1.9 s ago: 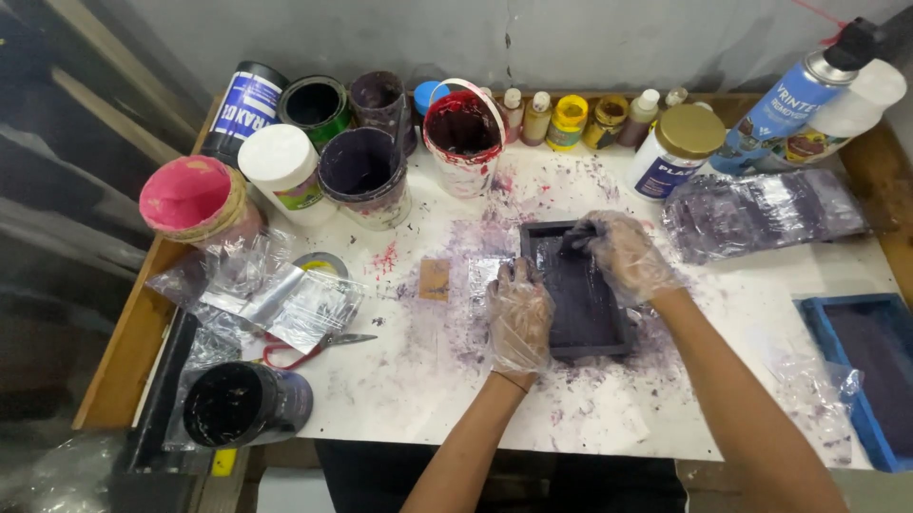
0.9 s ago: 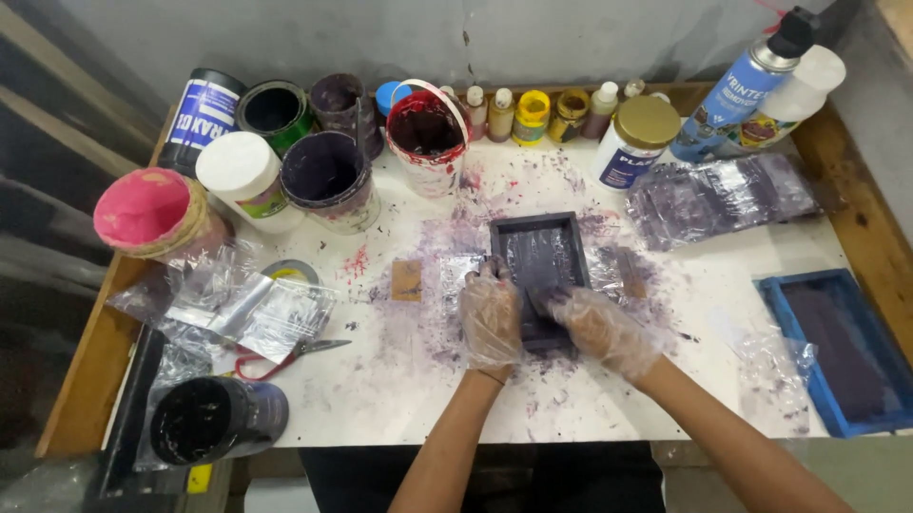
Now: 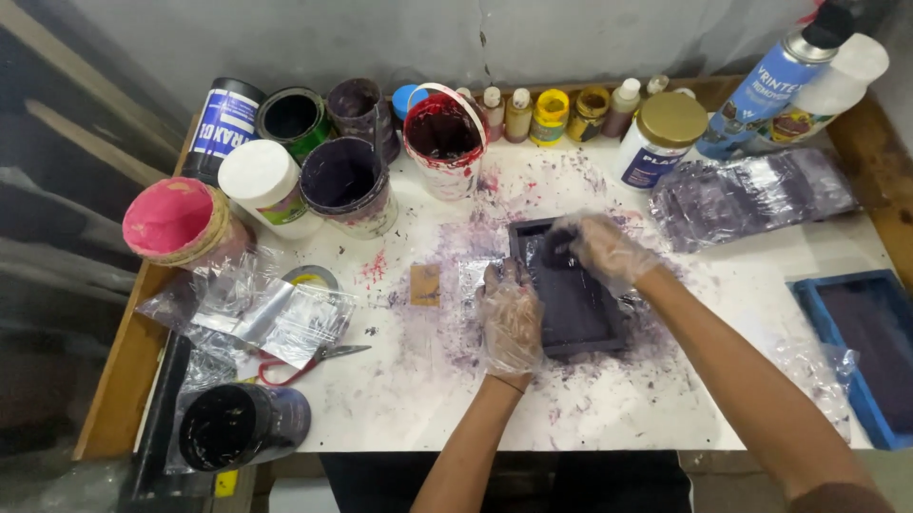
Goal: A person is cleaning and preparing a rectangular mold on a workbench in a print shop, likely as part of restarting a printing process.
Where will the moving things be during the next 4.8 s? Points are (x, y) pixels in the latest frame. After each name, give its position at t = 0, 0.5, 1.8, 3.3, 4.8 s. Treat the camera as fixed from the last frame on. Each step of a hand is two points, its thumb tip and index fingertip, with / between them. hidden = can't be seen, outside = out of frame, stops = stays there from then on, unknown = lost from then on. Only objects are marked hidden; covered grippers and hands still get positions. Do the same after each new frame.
dark rectangular screen-printing frame: (566, 286) (566, 287) (564, 290) (656, 266) (608, 284)
small ink-stained squeegee: (558, 245) (560, 251) (548, 231) (645, 221) (645, 221)
left hand: (525, 298)/(530, 283) (521, 297)/(527, 287) (525, 302)/(525, 293) (470, 300)/(460, 264) (456, 278)/(442, 254)
right hand: (568, 248)/(554, 235) (569, 252)/(556, 246) (567, 224)/(548, 209) (695, 281)/(702, 275) (645, 296)/(655, 282)

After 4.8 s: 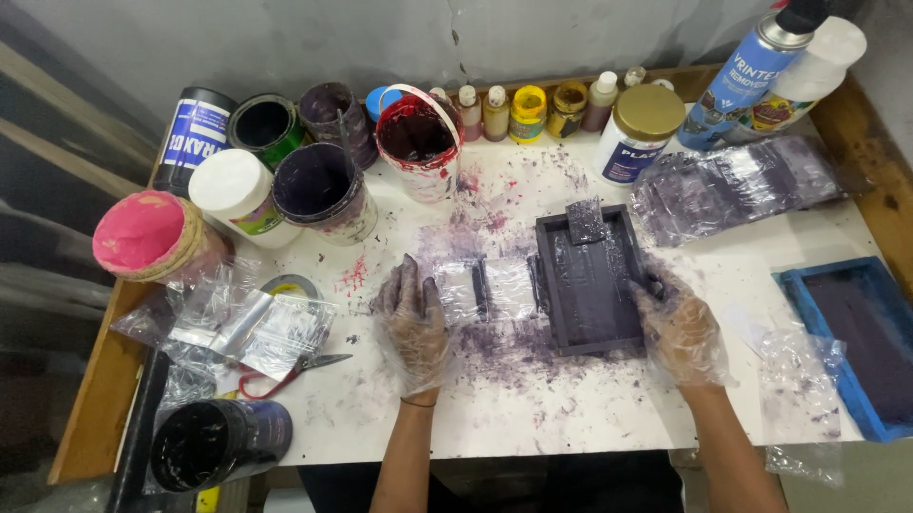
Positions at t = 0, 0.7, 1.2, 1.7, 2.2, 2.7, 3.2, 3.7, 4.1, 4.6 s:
dark rectangular screen-printing frame: (593, 279) (600, 282) (602, 278) (595, 277) (600, 282) (600, 281) (595, 281) (688, 274) (623, 254) (540, 202)
small ink-stained squeegee: (585, 221) (599, 222) (593, 242) (607, 322) (588, 247) (582, 222) stops
left hand: (433, 281)/(417, 257) (596, 350)/(564, 296) (582, 354)/(569, 296) (600, 357)/(566, 293) (603, 347)/(571, 297) (524, 303)/(522, 279) (454, 281)/(440, 259) (454, 277)/(437, 258) (447, 277)/(436, 258) (449, 273)/(437, 251)
right hand: (628, 291)/(638, 275) (597, 232)/(576, 194) (608, 247)/(589, 231) (645, 338)/(587, 314) (590, 251)/(583, 233) (615, 237)/(617, 212) (627, 280)/(636, 271) (728, 260)/(734, 271) (672, 225)/(669, 206) (547, 160)/(549, 157)

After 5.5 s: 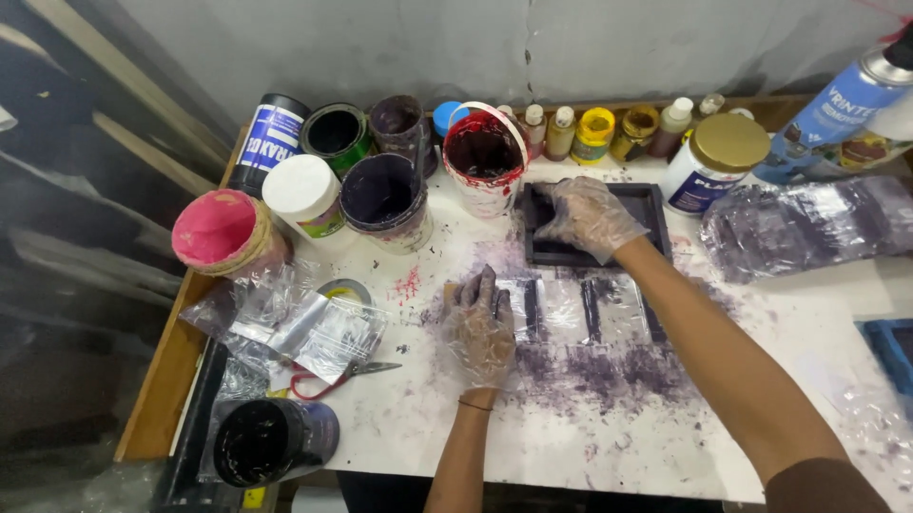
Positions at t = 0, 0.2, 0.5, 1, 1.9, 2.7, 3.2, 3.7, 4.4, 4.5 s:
clear plastic strip with dark ink stripes: (573, 309) (573, 309) (595, 317) (580, 323) (745, 317) (861, 213) (844, 212) (830, 221) (762, 235) (762, 235)
left hand: (503, 291)/(490, 268) (509, 297)/(492, 268) (502, 301)/(502, 290) (515, 310)/(502, 273) (629, 309)/(622, 280) (774, 219)/(759, 197) (749, 226)/(749, 193) (761, 279)/(743, 214) (541, 348)/(533, 297) (505, 333)/(503, 314)
right hand: (535, 233)/(547, 202) (580, 235)/(578, 204) (653, 286)/(647, 267) (605, 317)/(579, 281) (857, 319)/(858, 304) outside outside outside (529, 356)/(519, 320) (498, 363)/(487, 334)

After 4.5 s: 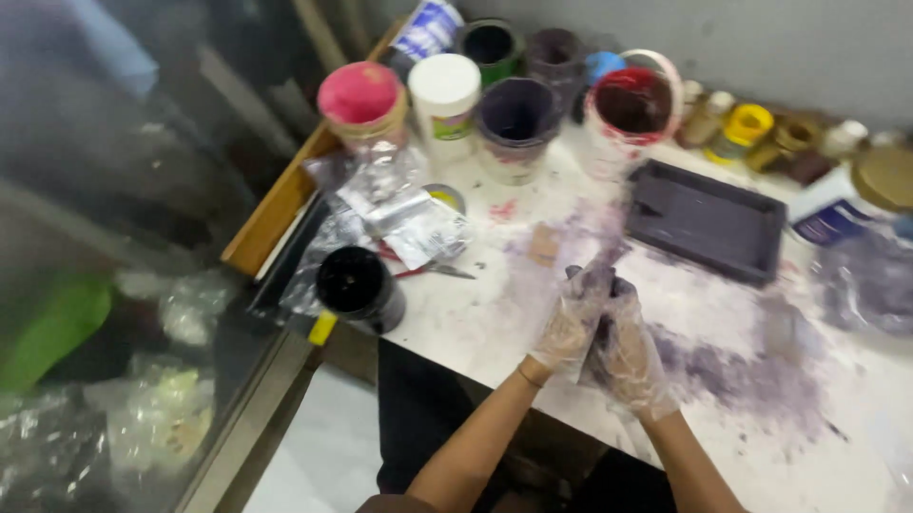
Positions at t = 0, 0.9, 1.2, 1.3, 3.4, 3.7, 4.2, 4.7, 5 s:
clear unprinted plastic strip: hidden (416, 261) (446, 238) (453, 242) (528, 264) (529, 277) (530, 286) (624, 308) (644, 310)
left hand: (600, 279)/(601, 265) (463, 311)/(467, 288) (435, 282)/(469, 261) (446, 287)/(471, 273) (513, 300)/(498, 287) (493, 297)/(485, 284) (472, 281)/(478, 269) (565, 289)/(552, 292) (558, 285)/(547, 290)
right hand: (573, 309)/(575, 278) (418, 267)/(412, 249) (464, 241)/(461, 231) (473, 241)/(468, 252) (558, 294)/(556, 291) (570, 295)/(568, 291) (585, 296)/(585, 291) (707, 337)/(704, 335) (736, 339)/(732, 341)

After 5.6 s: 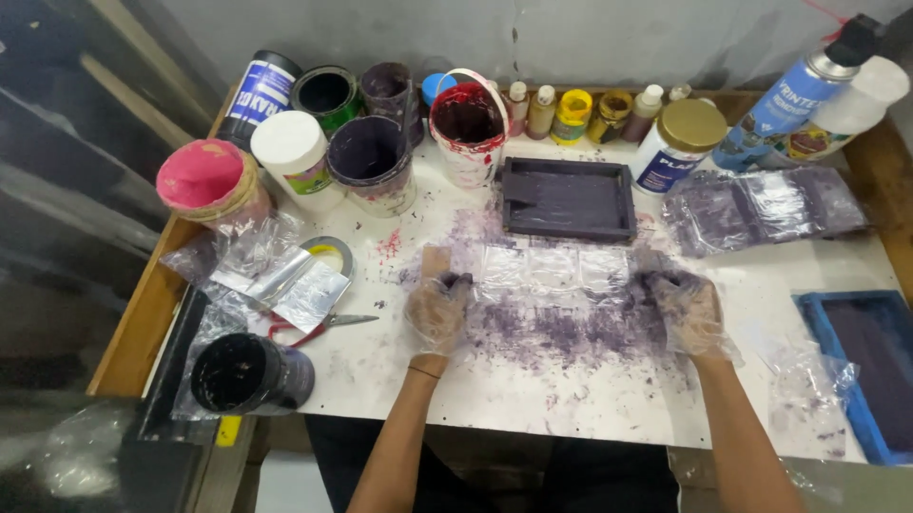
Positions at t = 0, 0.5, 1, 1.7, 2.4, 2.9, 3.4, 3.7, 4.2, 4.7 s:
dark rectangular screen-printing frame: (568, 200) (568, 200) (568, 200) (568, 200) (568, 200) (568, 200) (568, 200) (572, 198) (531, 228) (487, 267)
clear unprinted plastic strip: (552, 274) (551, 272) (546, 277) (528, 276) stops
left hand: (453, 280)/(446, 289) (461, 287)/(451, 291) (450, 276)/(428, 258) (571, 305)/(576, 268) (608, 351)/(632, 313) (581, 313)/(587, 287) (538, 283)/(532, 245) (468, 287)/(472, 263) (440, 274)/(443, 251) (417, 266)/(419, 244)
right hand: (645, 272)/(643, 280) (623, 291)/(633, 286) (639, 293)/(645, 279) (566, 311)/(592, 258) (566, 286)/(578, 250) (569, 280)/(574, 244) (646, 240)/(630, 201) (639, 221)/(631, 216) (568, 276)/(534, 272) (484, 349)/(459, 325)

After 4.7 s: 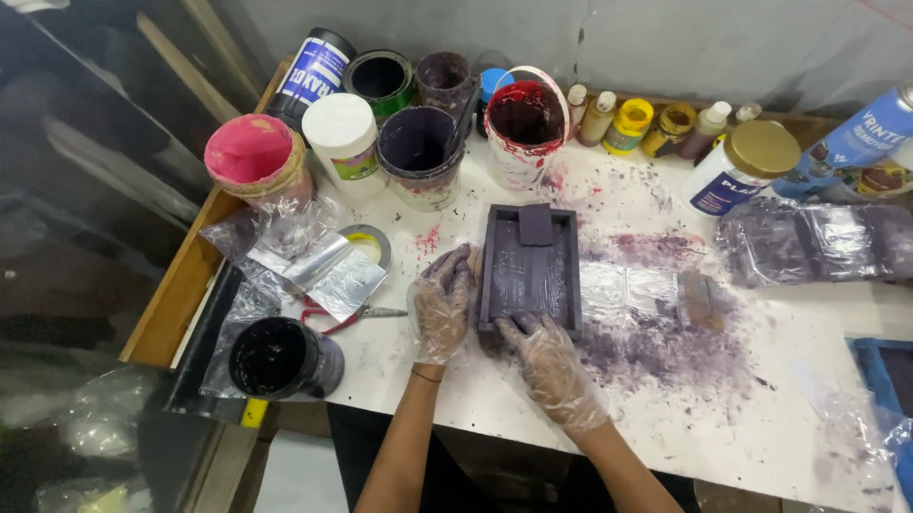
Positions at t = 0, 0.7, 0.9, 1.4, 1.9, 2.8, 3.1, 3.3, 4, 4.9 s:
white tub of dark purple ink: (419, 155) (419, 155) (419, 155) (419, 155) (419, 155) (419, 155) (419, 155) (424, 145) (456, 188) (518, 183)
long ink-stained spatula: (465, 117) (465, 117) (465, 117) (465, 117) (465, 117) (465, 117) (465, 117) (465, 117) (514, 176) (595, 270)
left hand: (465, 263)/(470, 241) (468, 264)/(472, 246) (469, 265)/(472, 247) (472, 268)/(475, 250) (470, 267)/(476, 250) (470, 268)/(473, 252) (429, 212)/(409, 206) (411, 159)/(382, 169) (450, 222)/(434, 216) (513, 242)/(490, 218)
right hand: (520, 354)/(496, 327) (531, 357)/(517, 323) (519, 373)/(506, 333) (519, 368)/(500, 336) (511, 362)/(497, 333) (512, 364)/(503, 320) (475, 259)/(476, 234) (443, 119)/(456, 112) (524, 196)/(504, 160) (600, 275)/(605, 267)

